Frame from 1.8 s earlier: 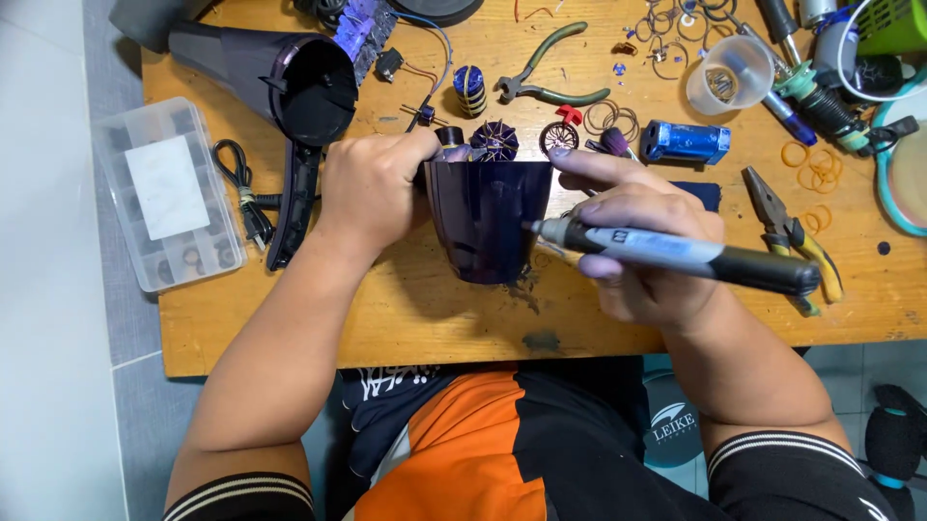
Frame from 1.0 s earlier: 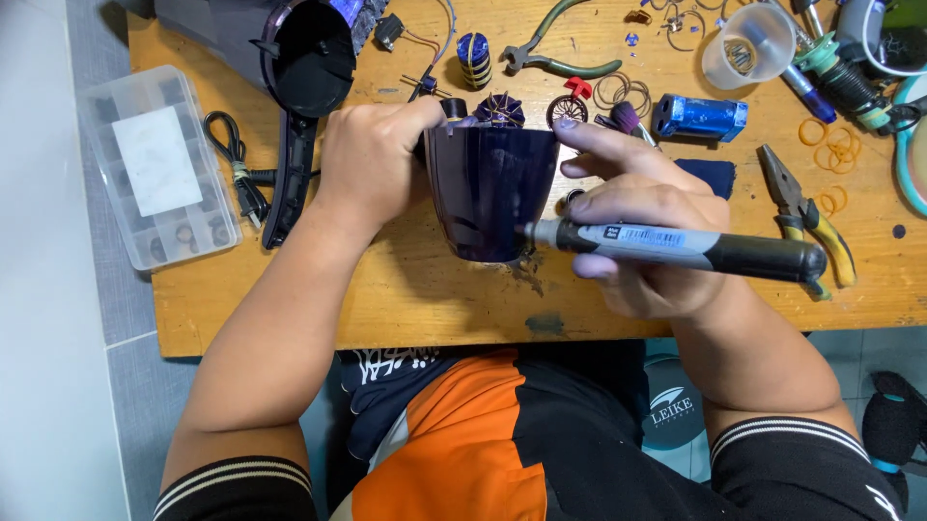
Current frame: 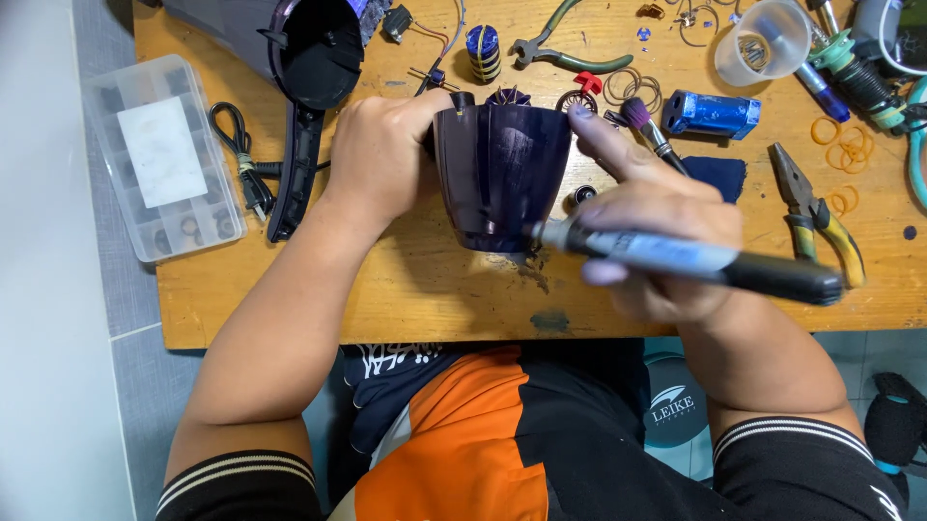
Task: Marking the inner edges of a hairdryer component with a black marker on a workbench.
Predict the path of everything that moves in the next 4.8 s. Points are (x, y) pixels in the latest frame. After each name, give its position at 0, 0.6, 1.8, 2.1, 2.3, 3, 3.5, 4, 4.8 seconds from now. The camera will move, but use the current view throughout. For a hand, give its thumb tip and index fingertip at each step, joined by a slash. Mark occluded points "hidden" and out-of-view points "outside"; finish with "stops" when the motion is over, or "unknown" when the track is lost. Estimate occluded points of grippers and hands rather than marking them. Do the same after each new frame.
glossy dark purple hairdryer rear shell with handle: (501, 174) (497, 186) (496, 208) (493, 207) (492, 210) (495, 214) (490, 213) (495, 214) (497, 216)
black marker with grey label: (681, 258) (673, 277) (693, 272) (696, 257) (716, 240) (729, 231) (699, 263) (701, 248) (704, 249)
left hand: (421, 125)/(440, 132) (430, 117)/(437, 151) (488, 128)/(442, 147) (459, 113)/(444, 144) (483, 131)/(439, 148) (491, 131)/(449, 146) (486, 132)/(437, 151) (490, 144)/(437, 153) (460, 126)/(439, 152)
right hand: (590, 273)/(588, 224) (584, 288)/(583, 238) (603, 269)/(611, 222) (601, 256)/(612, 212) (626, 234)/(635, 187) (636, 229)/(645, 174) (604, 260)/(616, 210) (604, 242)/(623, 198) (608, 239)/(625, 194)

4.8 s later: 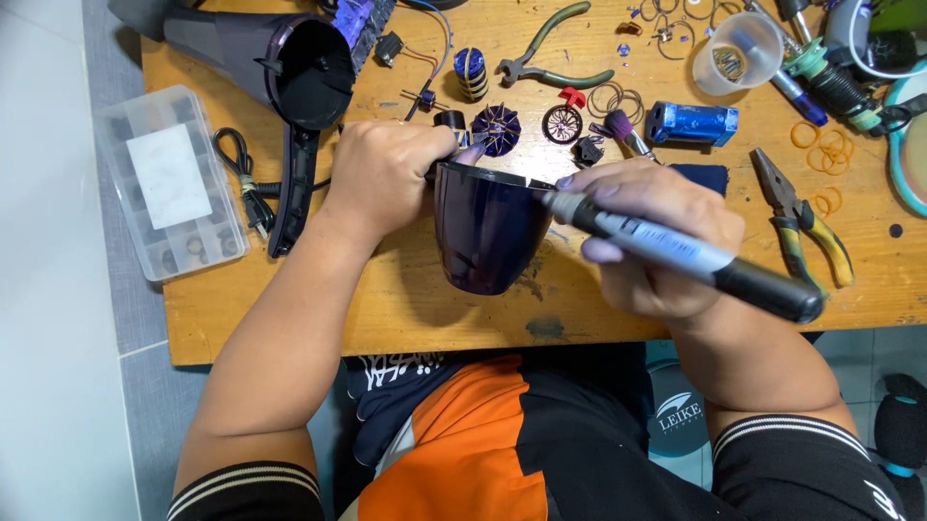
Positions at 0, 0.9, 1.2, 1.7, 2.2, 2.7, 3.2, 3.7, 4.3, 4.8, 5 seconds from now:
glossy dark purple hairdryer rear shell with handle: (490, 227) (483, 230) (483, 231) (479, 236) (477, 234) (475, 237) (467, 235) (469, 236) (464, 232) (473, 213) (467, 210)
black marker with grey label: (678, 252) (718, 248) (701, 250) (716, 257) (719, 241) (707, 251) (697, 276) (700, 261) (689, 265) (690, 265) (666, 292)
left hand: (451, 142)/(431, 168) (484, 157)/(453, 171) (488, 157)/(453, 172) (490, 159)/(449, 184) (493, 159)/(450, 182) (488, 166)/(458, 180) (488, 157)/(453, 180) (496, 164)/(458, 180) (489, 158)/(456, 175) (459, 148)/(458, 162) (452, 152)/(453, 165)
right hand: (588, 245)/(603, 202) (625, 254)/(628, 196) (610, 250)/(618, 197) (632, 261)/(639, 208) (641, 248)/(646, 191) (630, 256)/(645, 201) (607, 284)/(611, 235) (616, 263)/(631, 214) (610, 275)/(606, 229) (629, 266)/(633, 221) (593, 307)/(592, 257)

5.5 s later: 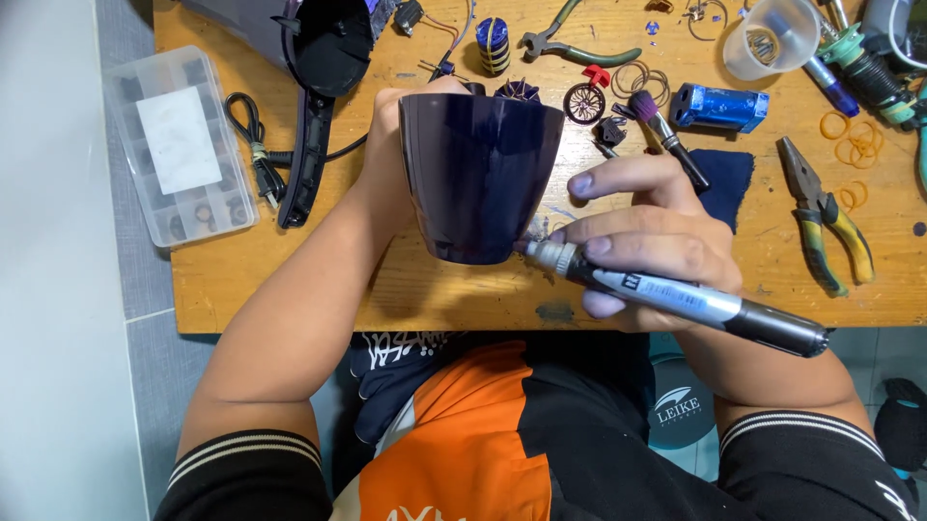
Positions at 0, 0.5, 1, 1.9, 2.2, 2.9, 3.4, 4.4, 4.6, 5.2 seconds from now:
glossy dark purple hairdryer rear shell with handle: (478, 175) (480, 173) (480, 173) (487, 177) (491, 183) (488, 191) (489, 192) (508, 206) (509, 208) (509, 199)
black marker with grey label: (671, 297) (672, 294) (674, 301) (681, 279) (684, 278) (688, 283) (710, 238) (741, 238) (728, 240) (705, 265)
left hand: (465, 127)/(464, 141) (457, 123)/(443, 142) (457, 117)/(464, 124) (459, 116)/(462, 130) (459, 114)/(458, 136) (470, 120)/(446, 152) (468, 122)/(461, 143) (512, 138)/(468, 142) (493, 126)/(463, 144) (493, 124)/(464, 140)
right hand: (591, 308)/(595, 254) (592, 297)/(606, 246) (588, 301)/(608, 255) (596, 287)/(602, 233) (599, 290)/(606, 236) (597, 295)/(610, 240) (629, 235)/(654, 180) (651, 230)/(669, 172) (639, 226)/(655, 179) (616, 246)/(633, 200)

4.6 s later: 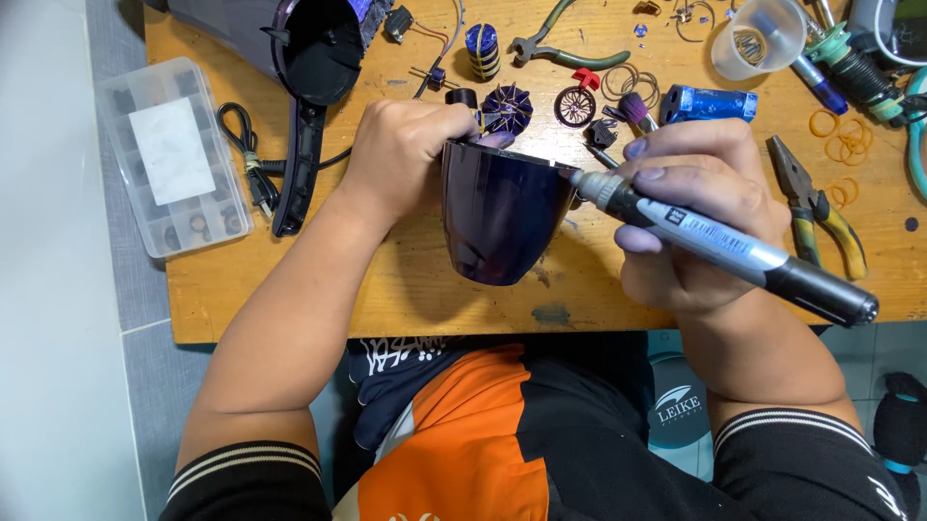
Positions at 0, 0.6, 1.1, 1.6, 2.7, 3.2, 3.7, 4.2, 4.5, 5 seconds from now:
glossy dark purple hairdryer rear shell with handle: (504, 213) (503, 204) (505, 189) (504, 182) (495, 173) (487, 170) (485, 174) (488, 189) (491, 195) (496, 200)
black marker with grey label: (717, 243) (695, 268) (664, 309) (681, 292) (669, 291) (680, 286) (660, 307) (707, 265) (712, 274) (719, 239)
left hand: (486, 132)/(457, 150) (486, 130)/(458, 147) (448, 121)/(453, 139) (446, 127)/(437, 151) (434, 135)/(427, 147) (445, 125)/(447, 150) (438, 131)/(428, 149) (453, 117)/(427, 156) (455, 126)/(438, 157) (452, 124)/(459, 142)
right hand: (629, 231)/(644, 184) (608, 251)/(624, 205) (579, 305)/(578, 256) (592, 277)/(612, 233) (586, 295)/(586, 243) (583, 273)/(608, 233) (576, 310)/(586, 255) (615, 261)/(636, 214) (618, 270)/(645, 224) (630, 235)/(650, 179)

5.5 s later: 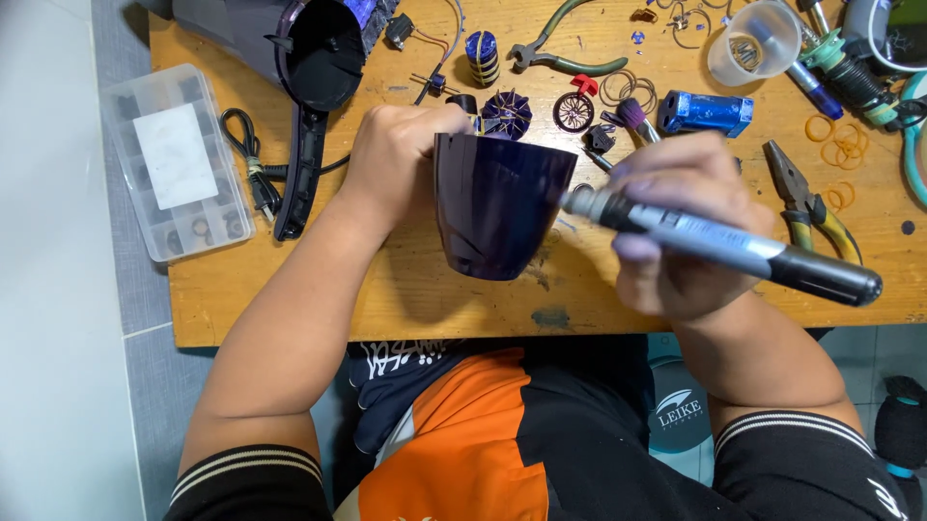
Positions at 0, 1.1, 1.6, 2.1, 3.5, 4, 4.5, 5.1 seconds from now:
glossy dark purple hairdryer rear shell with handle: (498, 203) (487, 215) (455, 215) (386, 230) (464, 171) (470, 111) (481, 107) (507, 143)
black marker with grey label: (717, 243) (788, 189) (687, 198) (626, 166) (664, 100) (691, 102) (819, 114) (885, 296)
left hand: (460, 132)/(452, 156) (450, 134)/(454, 152) (464, 156)/(459, 157) (502, 186)/(505, 166) (324, 132)/(461, 42) (483, 212)/outside (446, 164)/outside (473, 215)/(475, 77)
right hand: (624, 240)/(634, 193) (703, 179)/(722, 128) (637, 181)/(658, 150) (542, 198)/(602, 116) (614, 115)/(640, 71) (644, 121)/(672, 67) (712, 131)/(809, 100) (899, 241)/(872, 225)

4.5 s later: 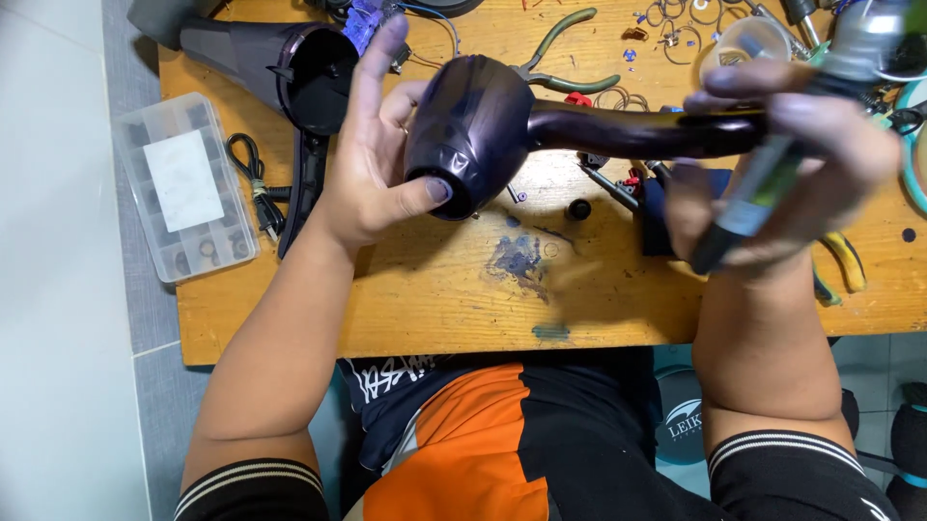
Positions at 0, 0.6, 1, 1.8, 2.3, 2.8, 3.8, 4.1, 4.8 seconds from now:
glossy dark purple hairdryer rear shell with handle: (471, 133) (499, 165) (495, 152) (510, 166) (509, 190) (514, 171) stops
black marker with grey label: (794, 137) (869, 313) (795, 245) (777, 213) (765, 229) (706, 243) (676, 246) (688, 250) (687, 254)
left hand: (439, 187)/(389, 25) (468, 234)/(466, 103) (477, 231)/(443, 98) (487, 250)/(464, 98) (490, 244)/(431, 100) (497, 240)/(465, 114) (497, 249)/(464, 120) (500, 243)/(465, 115) (498, 244)/(462, 113)
right hand: (693, 153)/(782, 126) (879, 260)/(854, 243) (716, 225)/(761, 167) (715, 204)/(741, 154) (692, 220)/(730, 176) (627, 229)/(653, 188) (602, 227)/(621, 190) (606, 231)/(619, 198) (605, 233)/(617, 201)

